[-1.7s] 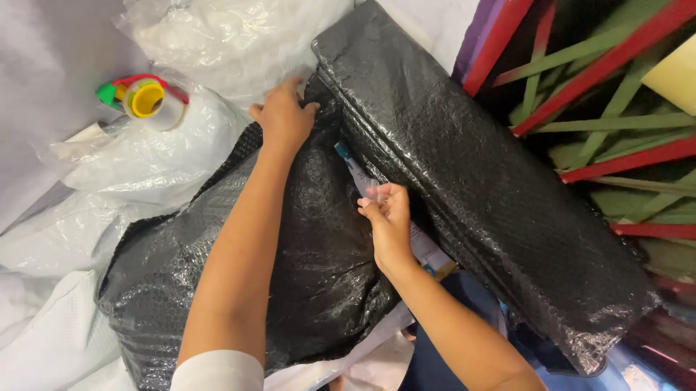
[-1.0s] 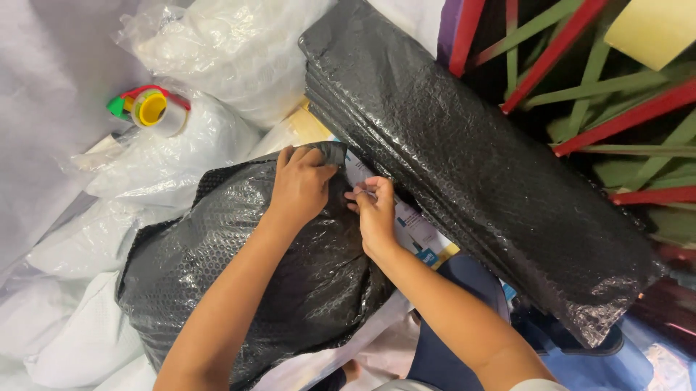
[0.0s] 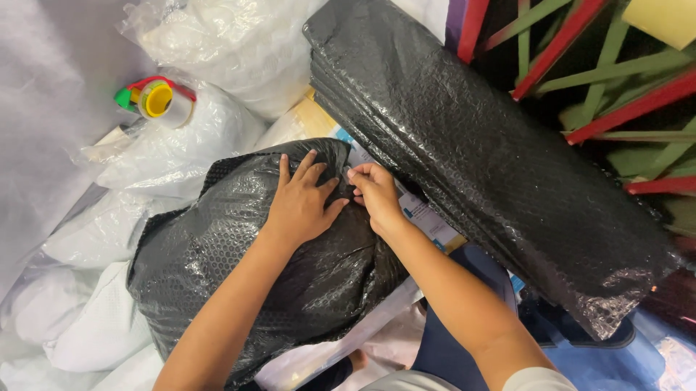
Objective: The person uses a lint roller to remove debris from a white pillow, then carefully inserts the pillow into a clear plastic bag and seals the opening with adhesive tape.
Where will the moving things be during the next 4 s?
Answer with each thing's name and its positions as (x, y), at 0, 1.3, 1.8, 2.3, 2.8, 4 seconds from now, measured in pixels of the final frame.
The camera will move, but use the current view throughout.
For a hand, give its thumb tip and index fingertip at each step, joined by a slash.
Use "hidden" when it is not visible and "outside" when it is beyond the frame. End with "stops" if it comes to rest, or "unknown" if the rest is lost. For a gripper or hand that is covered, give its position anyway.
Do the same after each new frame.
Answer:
black bubble-wrapped package: (259, 261) (260, 258) (257, 262) (244, 278) (256, 283) (281, 359)
left hand: (344, 202)/(335, 182) (341, 201)/(332, 182) (339, 201)/(328, 180) (337, 191)/(332, 170) (142, 313)/(140, 318) outside
right hand: (350, 171)/(352, 172) (359, 185)/(347, 178) (366, 189)/(341, 178) (356, 175)/(359, 168) (337, 195)/(351, 180) (387, 201)/(372, 196)

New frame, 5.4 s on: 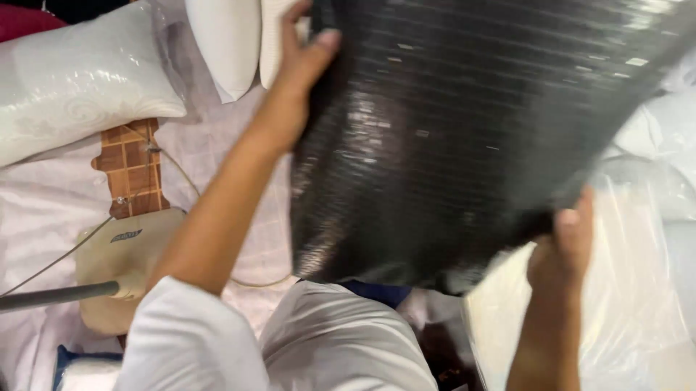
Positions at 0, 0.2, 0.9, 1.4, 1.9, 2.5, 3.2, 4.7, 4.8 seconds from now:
black bubble-wrapped package: (457, 130) (264, 104) (326, 205) stops
white contour pillow: (390, 123) (390, 123) (390, 123) (390, 123) (390, 123) (390, 123) (390, 123) (438, 114) (441, 115)
left hand: (326, 43)/(313, 3) (107, 54)/(110, 18) (274, 179)/(278, 166) (438, 261)/(445, 260) (510, 292)/(499, 295) (527, 317)/(529, 307) (488, 227)/(499, 219) (439, 136)/(458, 103) (444, 135)/(465, 102)
right hand: (567, 217)/(556, 172) (385, 164)/(393, 116) (341, 205)/(361, 177) (430, 258)/(479, 222) (492, 289)/(538, 278) (528, 323)/(537, 321) (552, 315)/(519, 325) (471, 202)/(463, 221) (464, 213)/(475, 195)

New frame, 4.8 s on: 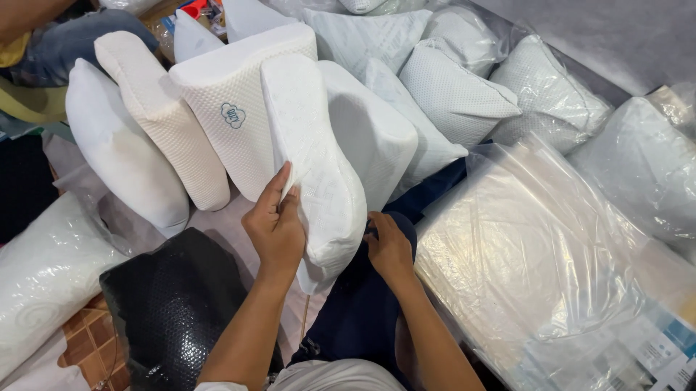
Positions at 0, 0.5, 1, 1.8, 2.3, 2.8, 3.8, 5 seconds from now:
white contour pillow: (313, 168) (359, 163) (421, 217) (381, 216) (523, 242) (579, 325) (522, 299) (528, 274)
left hand: (290, 191)/(288, 162) (361, 200)/(371, 177) (521, 342)/(533, 321) (305, 165)/(283, 170) (412, 141)/(394, 121) (477, 167)/(490, 157) (483, 213)/(476, 181) (512, 238)/(525, 221)
right hand: (369, 235)/(368, 217) (391, 224)/(388, 238) (455, 234)/(451, 241) (589, 288)/(554, 259) (663, 388)/(680, 369) outside outside (624, 390)/(641, 388)

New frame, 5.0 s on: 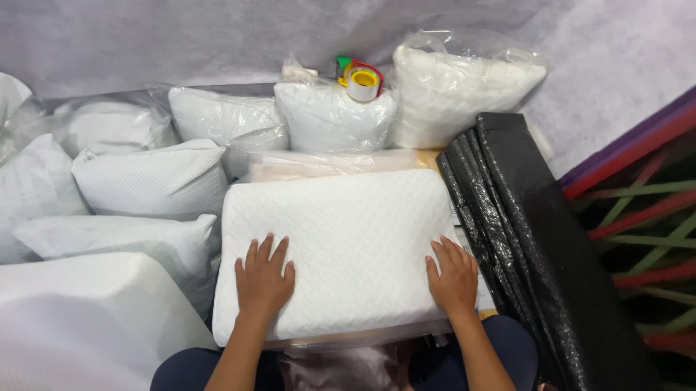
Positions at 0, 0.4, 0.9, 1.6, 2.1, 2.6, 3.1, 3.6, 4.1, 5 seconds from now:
white contour pillow: (339, 252) (339, 259) (328, 258) (326, 234) (334, 234) (336, 236) (341, 244) (361, 239) stops
lint roller: (300, 75) (300, 75) (300, 75) (303, 86) (302, 88) (294, 67) (340, 130) (421, 241) (363, 250) (347, 196)
left hand: (289, 264)/(285, 242) (291, 259)/(276, 237) (274, 257)/(267, 235) (280, 258)/(273, 234) (283, 259)/(277, 235) (283, 260)/(276, 237) (284, 237)/(281, 216) (267, 264)/(252, 246) (254, 271)/(239, 259) (248, 263)/(238, 248)
right hand: (428, 258)/(432, 245) (423, 254)/(427, 242) (345, 153)/(339, 140) (312, 91)/(313, 74) (313, 90)/(312, 82) (291, 80)/(295, 61) (328, 153)/(339, 125) (428, 270)/(432, 247) (388, 291)/(382, 259) (359, 234)/(358, 218)

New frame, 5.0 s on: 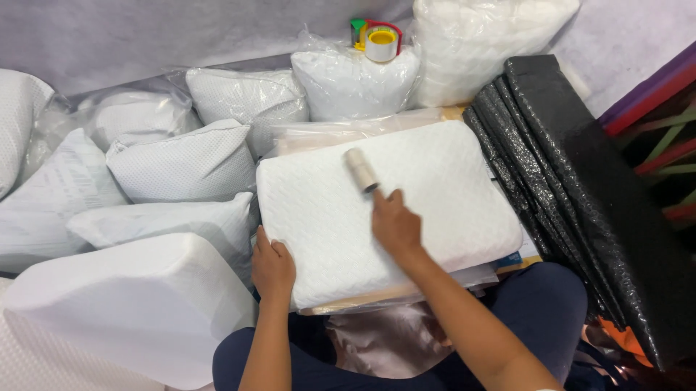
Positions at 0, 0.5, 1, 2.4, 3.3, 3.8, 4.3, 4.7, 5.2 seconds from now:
white contour pillow: (386, 214) (385, 219) (381, 217) (380, 204) (388, 211) (372, 214) (369, 226) (368, 203) (373, 203)
lint roller: (363, 174) (364, 162) (362, 144) (343, 237) (301, 259) (471, 222) (513, 216) (473, 206) (380, 251)
left hand: (272, 242)/(261, 230) (276, 243)/(263, 224) (271, 244)/(259, 225) (271, 240)/(262, 225) (222, 264)/(249, 243) (266, 264)/(256, 253) (252, 260)/(246, 254) (235, 228)/(251, 227) (236, 232)/(252, 231)
right hand: (378, 209)/(376, 193) (376, 195)/(376, 185) (377, 175)/(376, 164) (363, 272)/(358, 258) (324, 294)/(319, 275) (478, 263)/(483, 252) (486, 250)/(497, 251) (455, 243)/(470, 234) (391, 280)/(398, 269)

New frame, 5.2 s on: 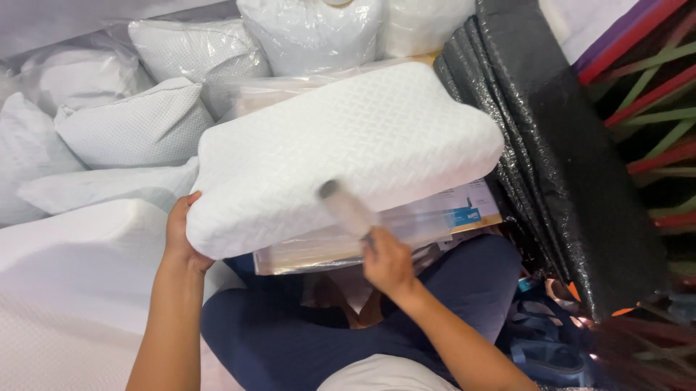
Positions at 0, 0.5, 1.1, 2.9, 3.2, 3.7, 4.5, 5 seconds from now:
white contour pillow: (343, 161) (338, 176) (336, 186) (319, 86) (307, 106) (275, 150) (333, 164) (338, 166)
lint roller: (348, 211) (510, 120) (443, 65) (166, 145) (391, 18) (433, 84) (475, 148) (341, 221)
left hand: (193, 196)/(214, 195) (214, 216)/(225, 217) (212, 168)/(207, 182) (213, 184)/(132, 138) (209, 186)/(127, 145) (141, 200)/(167, 160) (256, 217)/(233, 196) (259, 215)/(226, 205)
right hand: (359, 239)/(367, 228) (498, 161)/(506, 165) (436, 98)/(434, 109) (229, 187)/(234, 165) (395, 84)/(406, 71) unknown

